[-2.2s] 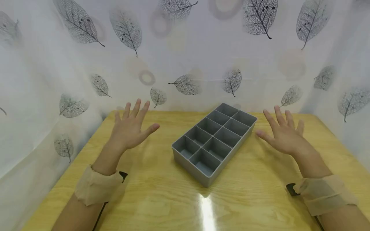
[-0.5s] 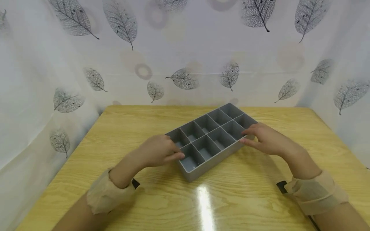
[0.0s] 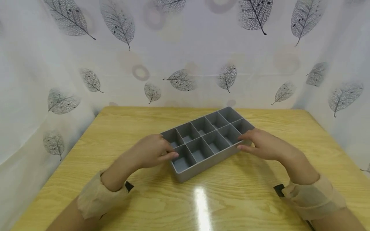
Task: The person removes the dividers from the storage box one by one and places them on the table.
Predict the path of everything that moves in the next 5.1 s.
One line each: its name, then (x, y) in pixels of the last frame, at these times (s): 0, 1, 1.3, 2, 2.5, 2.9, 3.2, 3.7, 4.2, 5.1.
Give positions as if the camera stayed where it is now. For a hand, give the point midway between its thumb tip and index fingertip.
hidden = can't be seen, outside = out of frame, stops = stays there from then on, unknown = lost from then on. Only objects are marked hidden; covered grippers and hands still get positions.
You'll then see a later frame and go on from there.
gray compartment storage box: (208, 141) (206, 140) (205, 139) (207, 148) stops
gray plastic divider: (235, 131) (235, 131) (235, 131) (235, 131) (235, 131) (236, 152) (236, 153) (236, 153) (237, 151) (236, 146)
left hand: (177, 158) (175, 162) (168, 158) (170, 152) (182, 150) stops
right hand: (238, 145) (244, 143) (242, 144) (239, 139) (243, 154) (240, 160) (238, 156) (241, 160) (242, 154) (246, 145)

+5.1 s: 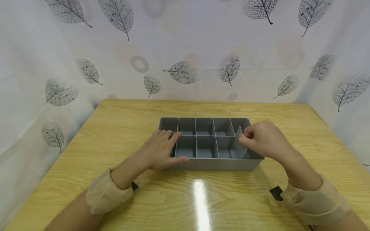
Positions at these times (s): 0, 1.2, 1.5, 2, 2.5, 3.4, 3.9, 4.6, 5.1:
gray plastic divider: (240, 142) (262, 107) (264, 109) (262, 126) (263, 129) stops
right hand: (248, 140) (272, 110) (273, 113) (271, 130) (275, 134) (266, 123) (245, 131) (237, 139) (236, 139)

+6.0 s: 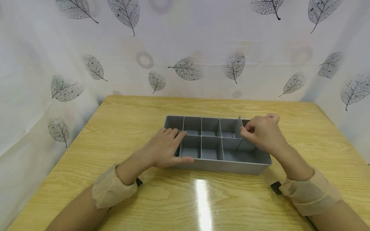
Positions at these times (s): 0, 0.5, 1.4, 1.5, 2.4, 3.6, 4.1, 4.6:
gray plastic divider: (239, 126) (241, 125) (246, 116) (248, 115) (287, 119) (285, 134) (279, 131) (277, 127)
right hand: (246, 133) (250, 131) (259, 119) (262, 118) (297, 114) (290, 138) (275, 138) (272, 136)

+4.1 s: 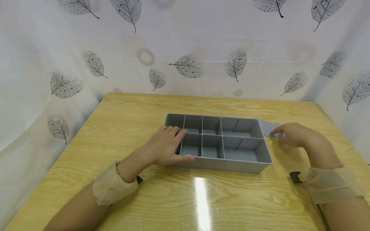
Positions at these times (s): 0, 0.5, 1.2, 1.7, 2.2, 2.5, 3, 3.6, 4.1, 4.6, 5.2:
gray plastic divider: (280, 130) (277, 125) (274, 120) stops
gray plastic divider: (223, 147) (223, 147) (223, 147) (223, 147) (223, 145) (223, 146) (224, 146) (223, 146) (224, 140) (241, 130) (267, 119)
right hand: (276, 137) (272, 135) (270, 115) (230, 136) (223, 152) (223, 151) (225, 152) (225, 150) (226, 143) (251, 131) (278, 120)

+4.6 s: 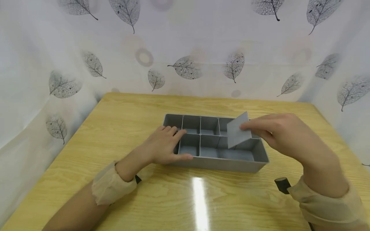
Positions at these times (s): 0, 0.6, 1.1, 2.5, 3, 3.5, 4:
gray compartment storage box: (210, 141) (208, 141) (199, 139) (198, 139) (197, 139) (197, 139) (199, 144)
gray plastic divider: (239, 130) (264, 119) (266, 126) (259, 136) stops
left hand: (188, 144) (186, 144) (176, 143) (174, 144) (175, 143) (175, 144) (173, 149)
right hand: (248, 132) (274, 121) (272, 126) (262, 141) (262, 135) (257, 126) (236, 133)

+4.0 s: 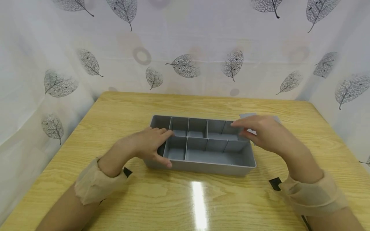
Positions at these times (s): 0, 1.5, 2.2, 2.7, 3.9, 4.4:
gray plastic divider: (207, 128) (208, 132) (210, 128) (217, 110) (290, 135) (286, 138)
left hand: (172, 149) (177, 159) stops
right hand: (236, 132) (209, 139) (211, 129) (222, 107) (295, 129) (293, 134)

